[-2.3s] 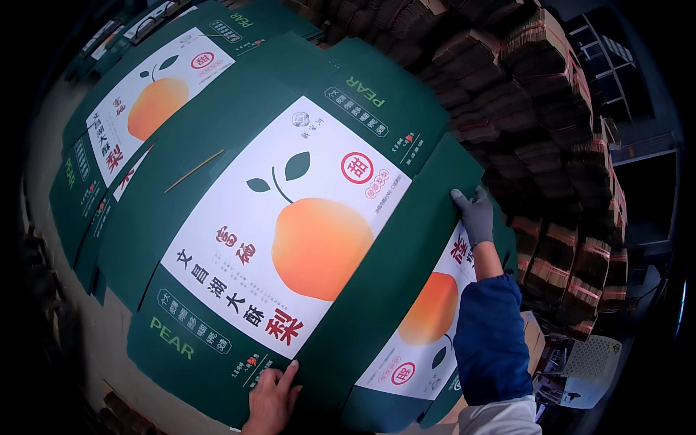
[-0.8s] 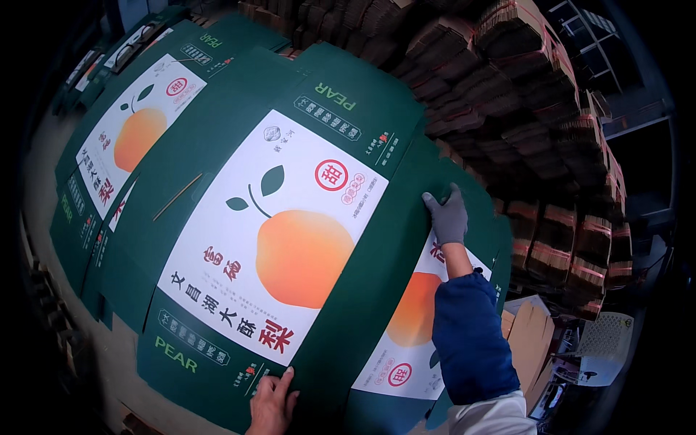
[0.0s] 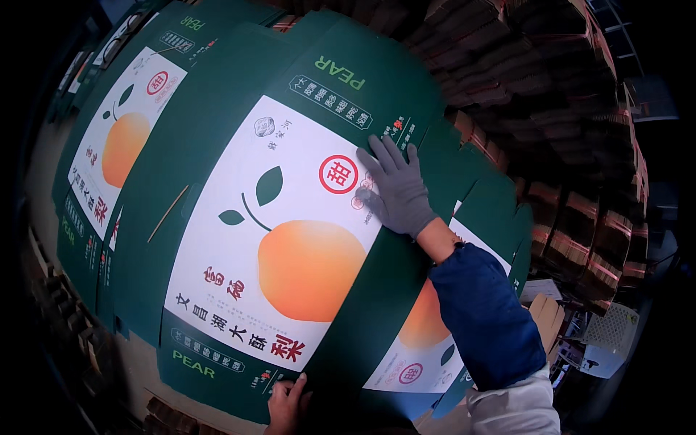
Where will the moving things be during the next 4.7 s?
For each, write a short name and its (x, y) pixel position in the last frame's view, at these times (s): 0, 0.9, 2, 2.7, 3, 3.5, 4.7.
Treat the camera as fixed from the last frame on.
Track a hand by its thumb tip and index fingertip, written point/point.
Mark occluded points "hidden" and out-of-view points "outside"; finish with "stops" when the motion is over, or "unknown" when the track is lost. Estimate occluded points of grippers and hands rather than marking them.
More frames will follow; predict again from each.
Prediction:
large green pear-printed carton sheet: (122, 144) (122, 144) (115, 109) (277, 205) (285, 202) (324, 220) (324, 220)
small green pear-printed carton sheet with brown back: (546, 323) (546, 323) (546, 323) (546, 323) (546, 323) (514, 358) (557, 384)
left hand: (310, 396)/(304, 376) (201, 354)/(184, 341) (49, 286)/(46, 268) (247, 405)/(245, 393) (266, 380)/(266, 372) (439, 414)/(446, 406) outside/(553, 428)
right hand: (359, 193)/(364, 151) (293, 331)/(296, 298) (83, 165)/(95, 165) (291, 302)/(301, 288) (389, 362)/(393, 345) (490, 400)/(494, 402) outside

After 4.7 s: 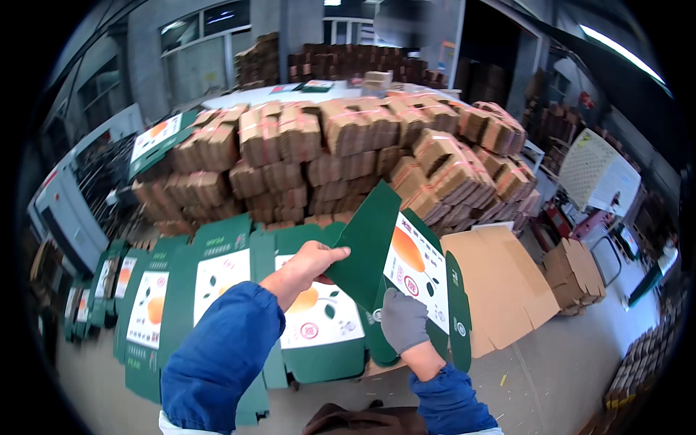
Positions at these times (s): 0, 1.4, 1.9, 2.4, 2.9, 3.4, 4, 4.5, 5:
large green pear-printed carton sheet: (223, 283) (223, 283) (222, 311) (225, 318) stops
small green pear-printed carton sheet with brown back: (407, 256) (322, 287) (394, 260) (355, 262) (286, 284) (283, 289) (280, 291) (279, 293) (271, 291)
left hand: (345, 249)/(342, 263) (259, 367)/(261, 362) (263, 372)/(244, 359) (256, 359)/(257, 355) (263, 362)/(259, 361) (265, 371)/(254, 357) (264, 373)/(253, 358) (264, 373)/(254, 358) (268, 376)/(259, 363)
right hand: (386, 308)/(391, 305) (317, 194)/(316, 200) (351, 162)/(350, 161) (305, 181)/(306, 185) (263, 215)/(270, 219) (259, 221)/(267, 223) (258, 224)/(267, 224) (260, 225)/(270, 225) (262, 230)/(270, 233)

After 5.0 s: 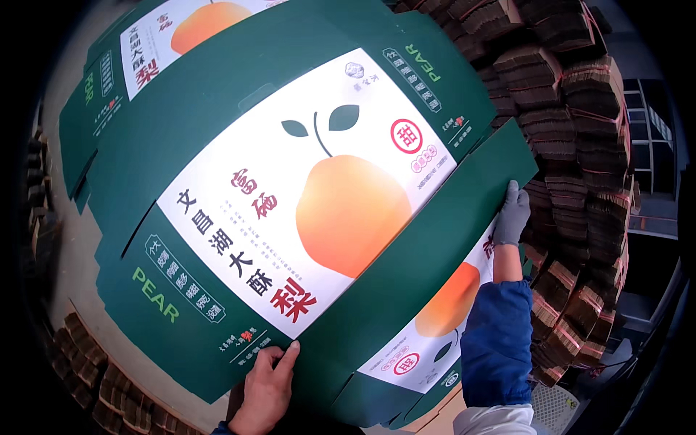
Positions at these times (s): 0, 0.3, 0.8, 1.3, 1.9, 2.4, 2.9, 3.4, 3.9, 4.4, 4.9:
large green pear-printed carton sheet: (196, 27) (196, 27) (196, 27) (196, 27) (196, 27) (196, 27) (196, 27) (215, 38) (229, 36) (220, 27) (199, 43)
left hand: (289, 371)/(297, 348) (287, 365)/(294, 345) (284, 365)/(294, 344) (283, 366)/(294, 345) (282, 359)/(290, 340) (282, 362)/(289, 346) (297, 346)/(302, 330) (88, 168)/(86, 182) (81, 151)/(81, 158) (62, 120)/(59, 130) (63, 158)/(59, 170)
right hand: (514, 182)/(508, 192) (511, 195)/(506, 210) (501, 195)/(499, 209) (495, 194)/(496, 204) (356, 228)/(373, 183) (419, 150)/(440, 126) (301, 264)/(328, 225) (304, 283)/(331, 251) (319, 275)/(344, 244) stops

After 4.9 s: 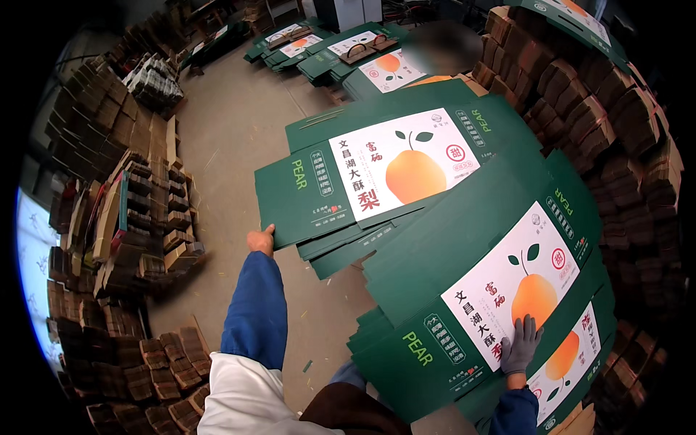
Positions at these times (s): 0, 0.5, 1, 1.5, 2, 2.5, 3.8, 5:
large green pear-printed carton sheet: (405, 161) (401, 140) (402, 125) (525, 264) (533, 282) stops
small green pear-printed carton sheet with brown back: (580, 420) (580, 420) (580, 420) (580, 420) (580, 420) outside outside (575, 414)
left hand: (270, 223)/(260, 230) (228, 144)/(230, 144) (284, 280)/(293, 275) (400, 417)/(410, 406) (389, 389)/(389, 379) outside (559, 433)/(552, 433) outside
right hand: (506, 339)/(521, 321) (423, 239)/(414, 237) (425, 168)/(423, 164) (524, 320)/(526, 321) outside outside outside (637, 353)/(625, 360)

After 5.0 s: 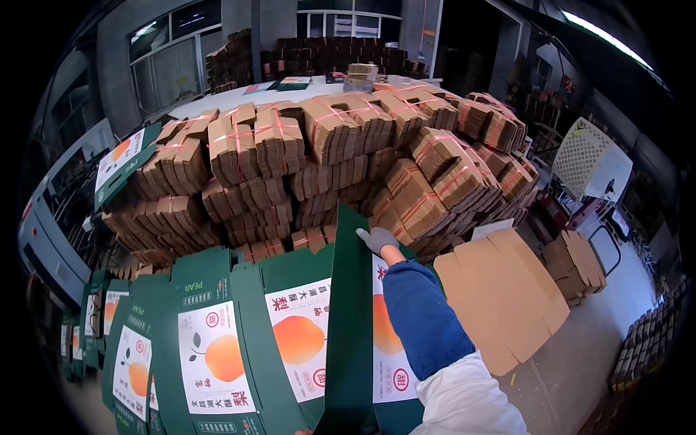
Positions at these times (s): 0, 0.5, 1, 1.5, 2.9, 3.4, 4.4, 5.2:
small green pear-printed carton sheet with brown back: (383, 326) (374, 313) (349, 325) (319, 320) (317, 323) (317, 324) (312, 333) (310, 334)
left hand: outside (287, 422)/(286, 422) (297, 427)/(292, 429) (283, 424)/(269, 415) stops
right hand: (359, 227)/(374, 238) (358, 202)/(373, 205) (318, 230)/(327, 227) (265, 245)/(277, 239) (263, 256)/(274, 250) (266, 257)/(277, 252) (271, 263)/(281, 254) (270, 270)/(281, 261)

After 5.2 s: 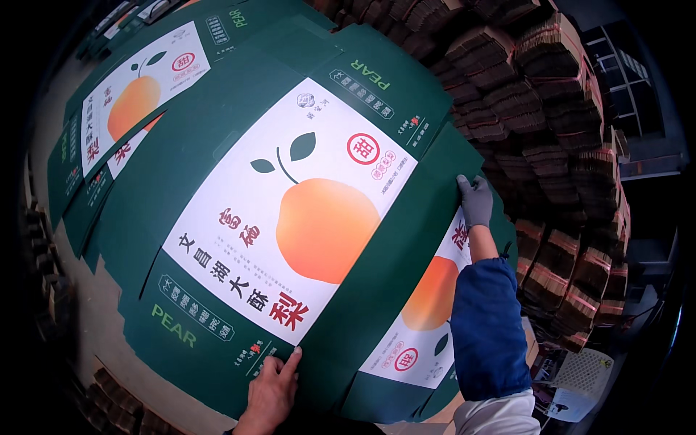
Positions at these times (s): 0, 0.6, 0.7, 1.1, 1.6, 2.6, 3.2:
left hand: (296, 380)/(298, 353) (294, 381)/(296, 354) (294, 381)/(296, 354) (294, 380)/(296, 354) (291, 380)/(293, 354) (298, 372)/(301, 347) (177, 284)/(170, 259)
right hand: (462, 177)/(471, 180) (461, 180)/(474, 182) (461, 179)/(476, 180) (458, 181)/(473, 182) (350, 219)/(362, 179) (323, 246)/(341, 213) (288, 292)/(305, 262)

